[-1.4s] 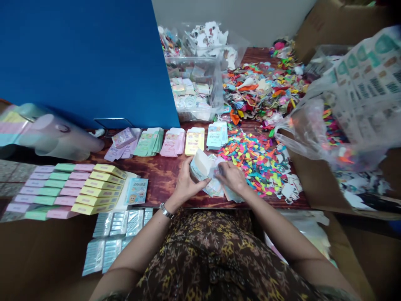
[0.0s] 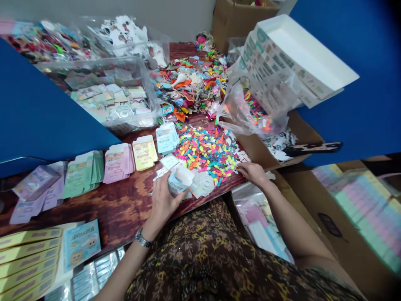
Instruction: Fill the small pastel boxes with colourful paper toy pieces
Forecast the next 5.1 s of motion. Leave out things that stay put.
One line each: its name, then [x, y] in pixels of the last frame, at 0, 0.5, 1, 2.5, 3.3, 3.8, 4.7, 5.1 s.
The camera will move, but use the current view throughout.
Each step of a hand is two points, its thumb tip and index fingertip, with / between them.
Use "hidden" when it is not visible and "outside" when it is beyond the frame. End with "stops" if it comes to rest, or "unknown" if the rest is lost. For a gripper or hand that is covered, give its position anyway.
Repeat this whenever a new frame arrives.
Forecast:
light blue paper box: [179, 180] [181, 181] [186, 175] [178, 173] [171, 174] [166, 183] [159, 190] [128, 213]
small yellow toy piece: hidden [217, 151] [194, 165] [184, 177] hidden hidden hidden hidden
small pink paper toy: hidden hidden hidden [212, 120] [174, 163] hidden hidden hidden
left hand: [185, 188]/[172, 171] [186, 189]/[173, 172] [188, 184]/[179, 167] [183, 184]/[172, 167] [182, 180]/[166, 167] [183, 188]/[167, 172] [177, 190]/[153, 172] [143, 213]/[115, 199]
right hand: [239, 168]/[237, 168] [216, 153]/[216, 149] [198, 168]/[201, 170] [211, 128]/[210, 125] [178, 162]/[178, 157] [180, 177]/[171, 170] [175, 189]/[162, 180] [167, 153]/[161, 139]

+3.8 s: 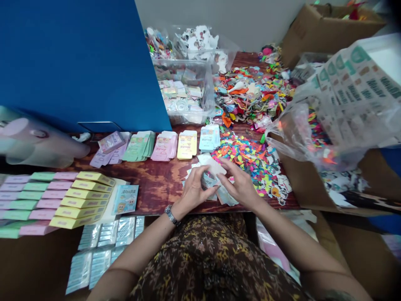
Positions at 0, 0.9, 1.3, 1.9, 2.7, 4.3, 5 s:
light blue paper box: [211, 176] [206, 178] [171, 187] [138, 193] [142, 192] stops
light blue paper box: [209, 137] [209, 137] [209, 137] [207, 138] [203, 161] [207, 173] [185, 173]
left hand: [217, 186]/[208, 166] [209, 186]/[198, 162] [175, 193]/[161, 172] [174, 181]/[159, 162] [205, 171]/[193, 150] [203, 183]/[205, 159] [201, 182]/[187, 157]
right hand: [220, 175]/[214, 165] [213, 184]/[205, 172] [210, 149]/[208, 136] [211, 136]/[207, 127] [213, 164]/[208, 158] [212, 177]/[211, 158] [204, 180]/[204, 167]

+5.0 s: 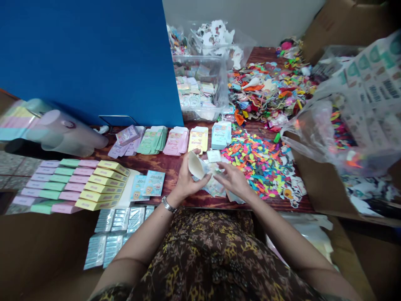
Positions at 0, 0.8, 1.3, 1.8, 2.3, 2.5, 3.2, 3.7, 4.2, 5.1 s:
light blue paper box: [196, 166] [207, 167] [212, 168] [220, 169] [224, 169] [225, 171] [228, 169] [228, 169] [223, 167] [224, 166]
pale printed paper sheet: hidden [231, 153] [223, 161] hidden hidden hidden hidden hidden hidden hidden
small red toy piece: hidden hidden hidden hidden hidden [257, 160] [236, 164] [233, 163] [229, 162] [230, 161]
left hand: [212, 176]/[199, 151] [214, 176]/[204, 159] [217, 175]/[206, 161] [224, 176]/[214, 160] [226, 178]/[218, 161] [227, 180]/[221, 162] [226, 178]/[225, 159] [229, 178]/[223, 160] [226, 175]/[219, 157] [227, 175]/[220, 157]
right hand: [213, 175]/[214, 162] [245, 154]/[251, 140] [228, 165]/[223, 158] [286, 186]/[287, 179] [280, 170]/[280, 167] [256, 166]/[255, 160] [237, 168]/[235, 168] [249, 152]/[243, 146] [251, 136]/[256, 136] [258, 130]/[262, 129]

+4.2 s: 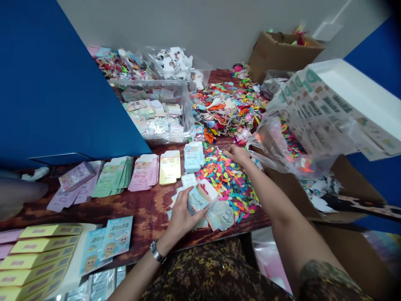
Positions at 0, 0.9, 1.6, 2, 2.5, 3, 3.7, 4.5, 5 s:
light blue paper box: [200, 198] [201, 198] [196, 191] [196, 199] [194, 206] [191, 208] [154, 222] [113, 246] [123, 246]
light blue paper box: [194, 156] [194, 156] [194, 156] [194, 156] [194, 156] [194, 156] [194, 156] [193, 158] [189, 191]
small colourful paper toy: hidden [233, 147] [198, 181] hidden hidden hidden hidden hidden hidden
left hand: [205, 207]/[194, 187] [205, 207]/[195, 186] [203, 200]/[190, 184] [203, 211]/[189, 188] [200, 216]/[185, 192] [195, 219]/[179, 194] [163, 234]/[139, 214] [155, 217]/[140, 201] [201, 199]/[177, 179]
right hand: [224, 153]/[228, 153] [230, 147]/[233, 145] [203, 181]/[202, 176] [206, 201]/[198, 197] [200, 206]/[197, 202] [199, 220]/[188, 210] [177, 230]/[167, 214] [193, 157]/[190, 146] [190, 188]/[186, 180]

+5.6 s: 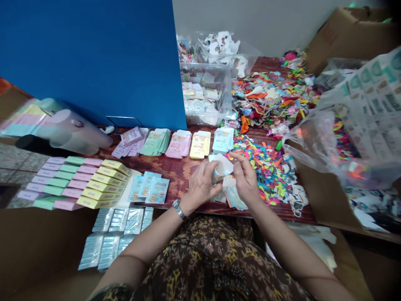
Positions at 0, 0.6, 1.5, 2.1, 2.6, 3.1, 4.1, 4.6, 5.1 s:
light blue paper box: [220, 167] [216, 171] [199, 174] [197, 170] [206, 173] [222, 175] [230, 181] [234, 176] [224, 172]
small pale rectangular card: [215, 159] [215, 159] [215, 159] [216, 159] [215, 167] hidden hidden hidden hidden
left hand: [219, 181]/[218, 162] [219, 180]/[208, 154] [209, 184]/[199, 161] [204, 181]/[191, 162] [210, 181]/[201, 164] [223, 184]/[218, 165] [230, 190]/[226, 169] [231, 187]/[231, 165] [228, 180]/[219, 160]
right hand: [231, 165]/[224, 159] [223, 172]/[214, 164] [214, 173]/[211, 166] [223, 159]/[223, 153] [225, 168]/[219, 163] [245, 180]/[237, 173] [270, 173]/[270, 174] [241, 176]/[239, 178] [264, 140]/[261, 137]

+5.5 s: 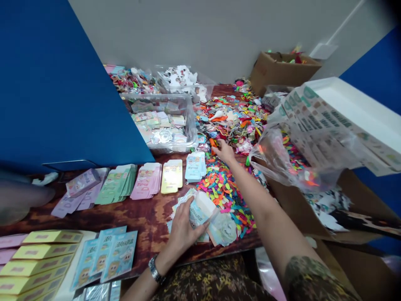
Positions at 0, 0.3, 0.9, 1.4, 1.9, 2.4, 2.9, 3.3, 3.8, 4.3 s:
light blue paper box: [202, 210] [199, 207] [196, 207] [191, 212] [195, 219] [192, 217] [188, 219] [187, 226] [186, 227] [184, 224]
orange and yellow paper toy: [213, 145] [223, 146] [203, 188] [201, 199] [202, 194] [188, 209] [192, 212] [188, 224] [186, 226] hidden
left hand: [205, 220]/[194, 197] [204, 217]/[192, 195] [205, 216]/[189, 194] [200, 221]/[184, 199] [205, 229]/[188, 205] [201, 225]/[185, 203] [199, 228]/[180, 202] [199, 235]/[183, 212] [197, 235]/[178, 210] [194, 234]/[170, 209]
right hand: [214, 149]/[217, 143] [219, 149]/[220, 149] [207, 195]/[203, 189] [205, 206]/[199, 202] [210, 204]/[200, 198] [201, 218]/[188, 211] [201, 226]/[191, 217] [203, 230]/[191, 224] [194, 231]/[188, 226] [193, 234]/[182, 222]

